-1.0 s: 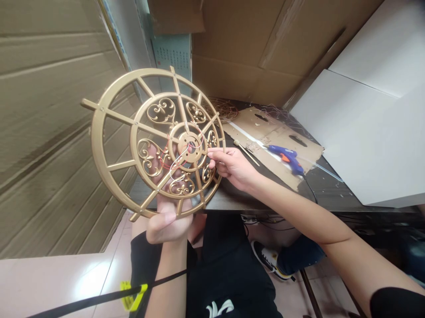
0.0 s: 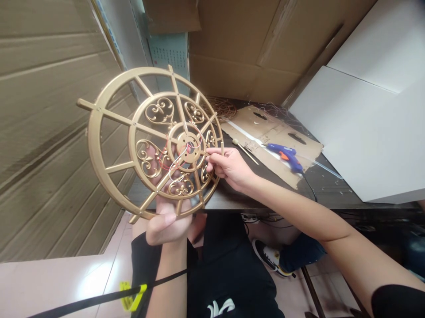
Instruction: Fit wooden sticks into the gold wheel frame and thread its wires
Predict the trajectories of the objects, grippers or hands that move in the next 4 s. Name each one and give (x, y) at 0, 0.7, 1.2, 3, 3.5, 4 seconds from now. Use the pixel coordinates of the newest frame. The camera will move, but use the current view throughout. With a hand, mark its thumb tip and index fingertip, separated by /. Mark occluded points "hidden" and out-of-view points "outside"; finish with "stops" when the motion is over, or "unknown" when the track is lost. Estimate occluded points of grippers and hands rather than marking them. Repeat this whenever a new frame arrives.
left hand: (168, 208)/(168, 171) (165, 209)/(160, 165) (167, 208)/(152, 159) (167, 209)/(164, 170) (166, 209)/(159, 168) (168, 207)/(163, 168)

